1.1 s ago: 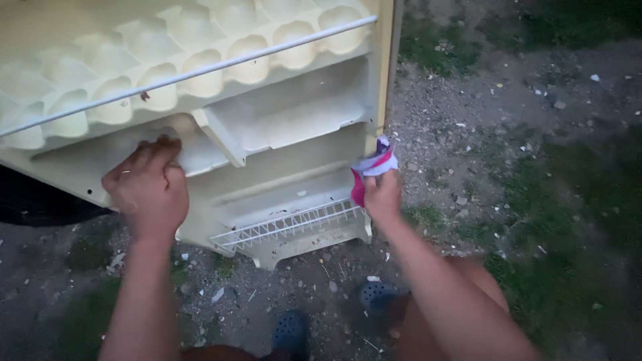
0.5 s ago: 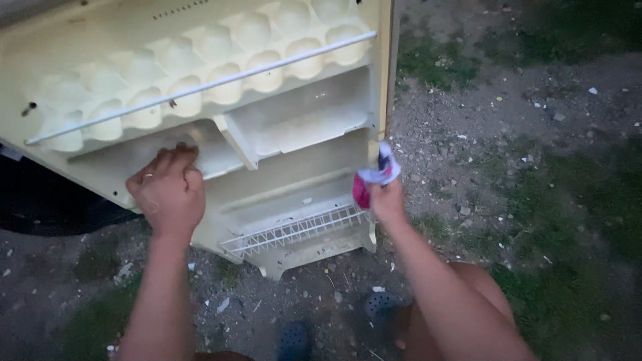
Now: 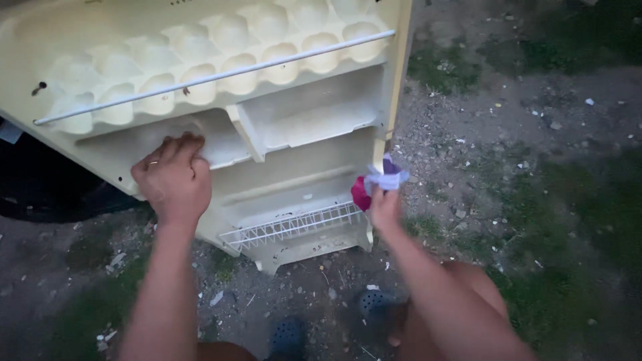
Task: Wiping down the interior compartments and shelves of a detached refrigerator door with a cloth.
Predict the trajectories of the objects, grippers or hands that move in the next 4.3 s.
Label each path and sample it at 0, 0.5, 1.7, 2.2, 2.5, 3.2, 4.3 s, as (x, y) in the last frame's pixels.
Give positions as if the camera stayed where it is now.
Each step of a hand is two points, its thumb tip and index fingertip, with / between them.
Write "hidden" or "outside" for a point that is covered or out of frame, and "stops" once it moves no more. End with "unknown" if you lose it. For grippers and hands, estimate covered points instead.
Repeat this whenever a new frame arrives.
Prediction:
pink and pale blue cloth: (378, 182) (382, 184) (384, 181) (381, 171) (378, 190) (387, 160) (411, 25)
right hand: (373, 182)/(375, 179) (394, 170)/(379, 169) (392, 166)/(382, 168) (373, 181)/(369, 175) (372, 191)/(373, 189) (379, 164)/(381, 149) (417, 23)/(416, 0)

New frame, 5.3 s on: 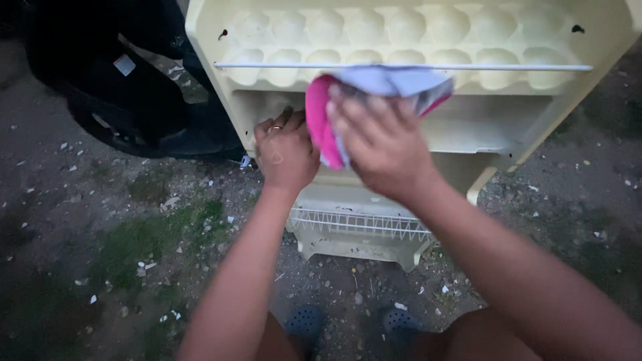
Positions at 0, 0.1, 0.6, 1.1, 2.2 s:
pink and pale blue cloth: (369, 102) (361, 121) (350, 143) (341, 137) (301, 124)
left hand: (316, 137)/(316, 116) (317, 139)/(315, 113) (314, 130)/(309, 107) (275, 178)/(251, 160) (286, 187)/(263, 164)
right hand: (352, 133)/(339, 97) (345, 153)/(332, 121) (322, 165)/(325, 138) (319, 164)/(320, 137) (280, 160)/(269, 127)

